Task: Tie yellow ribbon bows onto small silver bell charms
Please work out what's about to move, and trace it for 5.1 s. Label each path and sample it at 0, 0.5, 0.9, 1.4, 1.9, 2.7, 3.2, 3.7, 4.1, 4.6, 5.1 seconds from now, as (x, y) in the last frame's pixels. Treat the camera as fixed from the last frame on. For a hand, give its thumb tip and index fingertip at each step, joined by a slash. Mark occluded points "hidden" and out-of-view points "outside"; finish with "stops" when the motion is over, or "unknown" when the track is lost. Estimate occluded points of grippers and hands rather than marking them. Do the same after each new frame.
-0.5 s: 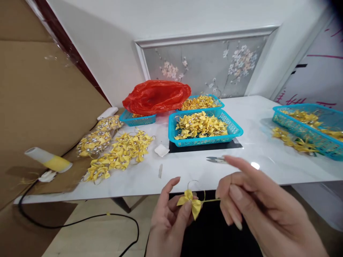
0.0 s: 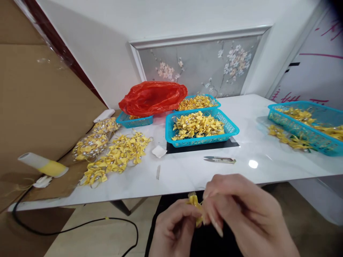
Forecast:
yellow ribbon bow with silver bell: (196, 208) (190, 201) (193, 209) (193, 217) (196, 217) (192, 217) (192, 216) (197, 227) (197, 215) (201, 206) (197, 216)
left hand: (200, 212)/(207, 229) (199, 212)/(199, 221) (193, 208)/(194, 225) (189, 205)/(187, 223) (194, 208)/(193, 228) (187, 204)/(188, 221) (190, 204)/(189, 221) (194, 208)/(196, 223) (193, 205)/(193, 221) (195, 211)/(197, 219) (195, 212)/(203, 221)

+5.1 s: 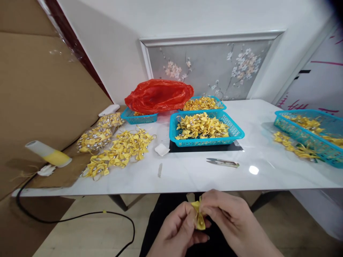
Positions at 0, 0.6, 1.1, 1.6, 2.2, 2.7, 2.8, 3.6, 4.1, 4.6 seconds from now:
yellow ribbon bow with silver bell: (198, 216) (199, 207) (201, 223) (197, 218) (187, 214) (194, 202) (196, 197) (198, 166) (198, 170) (199, 172)
metal thread snips: (223, 163) (223, 163) (223, 163) (223, 163) (223, 163) (223, 163) (223, 163) (219, 158) (209, 172) (206, 173)
left hand: (196, 211)/(204, 221) (196, 212)/(196, 214) (199, 218)/(199, 219) (202, 217)/(180, 229) (195, 209)/(179, 211) (196, 200)/(197, 205) (198, 197)/(202, 199) (201, 158)/(201, 171) (200, 159)/(201, 172) unknown
right hand: (206, 204)/(201, 217) (210, 209)/(196, 210) (208, 205)/(206, 221) (209, 208)/(204, 220) (233, 193)/(231, 202) (224, 166)/(222, 169) (220, 160)/(217, 163) (223, 158)/(219, 160) (212, 172)/(210, 176) (209, 170)/(210, 180)

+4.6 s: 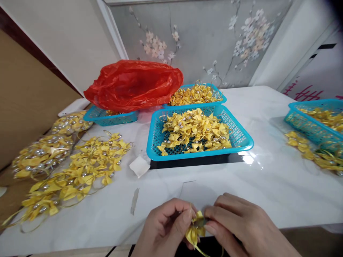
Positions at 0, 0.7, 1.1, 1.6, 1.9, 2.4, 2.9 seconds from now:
yellow ribbon bow with silver bell: (192, 226) (194, 232) (193, 234) (195, 236) (194, 236) (194, 238) (192, 233)
metal thread snips: (203, 223) (204, 227) (203, 230) (203, 230) (202, 229) (202, 231) (201, 234)
right hand: (207, 219)/(208, 230) (208, 224)/(206, 234) (207, 226)/(210, 240) (204, 224)/(205, 243) (204, 226)/(205, 242) (204, 226)/(206, 244) (203, 231)/(201, 243)

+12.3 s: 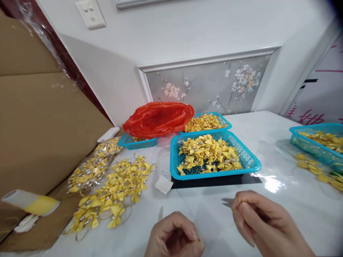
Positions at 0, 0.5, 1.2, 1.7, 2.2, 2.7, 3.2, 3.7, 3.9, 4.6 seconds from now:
yellow ribbon bow with silver bell: hidden hidden (214, 189) hidden hidden outside outside outside outside outside
right hand: (236, 200)/(236, 220) (273, 198)/(260, 201) (272, 211)/(253, 214) outside unknown

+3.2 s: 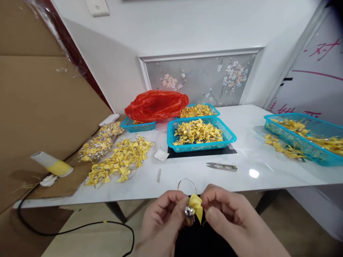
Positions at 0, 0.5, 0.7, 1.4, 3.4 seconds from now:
yellow ribbon bow with silver bell: (193, 208) (193, 211) (195, 211) (198, 216) (183, 222)
left hand: (192, 200)/(189, 204) (191, 202)/(189, 208) (193, 202)/(190, 211) (195, 218)/(192, 212) unknown
right hand: (199, 205)/(199, 217) (201, 206)/(203, 231) (204, 202)/(203, 217) (206, 198)/(200, 210) (202, 213)/(193, 227)

